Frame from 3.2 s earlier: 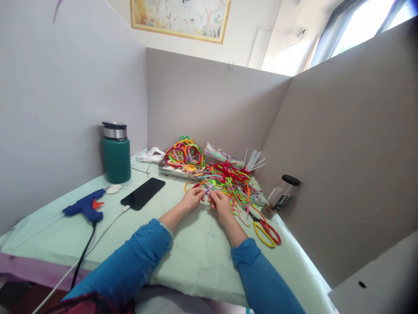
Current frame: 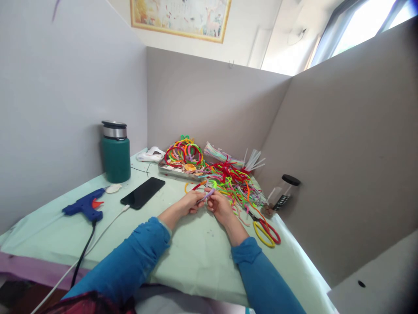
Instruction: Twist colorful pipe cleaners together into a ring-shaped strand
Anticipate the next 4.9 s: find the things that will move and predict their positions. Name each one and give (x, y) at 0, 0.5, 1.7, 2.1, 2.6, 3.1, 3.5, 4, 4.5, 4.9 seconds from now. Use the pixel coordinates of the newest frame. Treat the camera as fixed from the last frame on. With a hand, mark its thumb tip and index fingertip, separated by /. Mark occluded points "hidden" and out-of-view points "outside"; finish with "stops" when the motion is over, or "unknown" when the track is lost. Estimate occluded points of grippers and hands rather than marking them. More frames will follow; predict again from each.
right hand: (210, 196)/(206, 190) (205, 197)/(204, 195) (207, 196)/(206, 200) (205, 198)/(204, 201) (206, 195)/(206, 198) (208, 195)/(207, 198) (207, 194)/(206, 196) (210, 190)/(206, 199) (210, 191)/(212, 198) (210, 191)/(212, 198)

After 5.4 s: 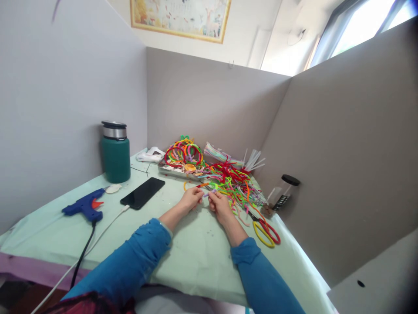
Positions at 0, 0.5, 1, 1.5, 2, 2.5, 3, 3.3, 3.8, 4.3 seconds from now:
left hand: (206, 192)/(203, 195) (207, 195)/(204, 200) (207, 194)/(204, 199) (208, 192)/(205, 198) (208, 193)/(207, 198) (205, 198)/(210, 192) (207, 195)/(207, 202) (209, 195)/(204, 204) (208, 195)/(204, 201) (207, 193)/(202, 194)
right hand: (209, 191)/(211, 198) (211, 190)/(213, 197) (210, 190)/(212, 197) (207, 195)/(206, 196) (208, 194)/(206, 193) (208, 193)/(206, 191) (210, 190)/(210, 196) stops

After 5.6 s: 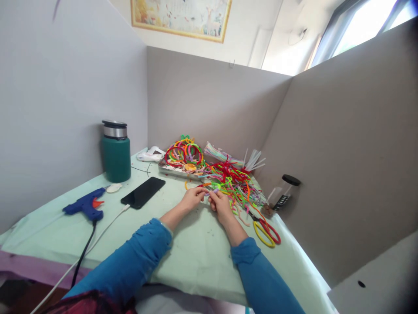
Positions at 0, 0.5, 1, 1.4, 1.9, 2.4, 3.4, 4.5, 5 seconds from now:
left hand: (205, 193)/(208, 194) (206, 195)/(209, 194) (207, 195)/(207, 198) (209, 194)/(207, 201) (206, 200)/(207, 198) (206, 198)/(207, 199) (209, 194)/(203, 202) (206, 194)/(207, 191) (206, 196)/(209, 192)

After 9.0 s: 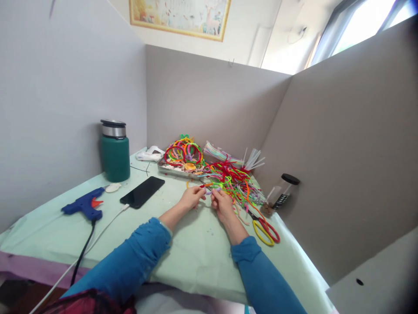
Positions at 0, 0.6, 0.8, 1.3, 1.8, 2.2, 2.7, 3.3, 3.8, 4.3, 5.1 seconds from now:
left hand: (206, 189)/(205, 195) (206, 194)/(209, 192) (206, 195)/(209, 192) (206, 194)/(209, 192) (206, 195)/(207, 195) (207, 194)/(207, 200) (210, 194)/(207, 201) (207, 199)/(208, 199) (207, 198)/(205, 198) (207, 195)/(206, 200) (207, 190)/(207, 198)

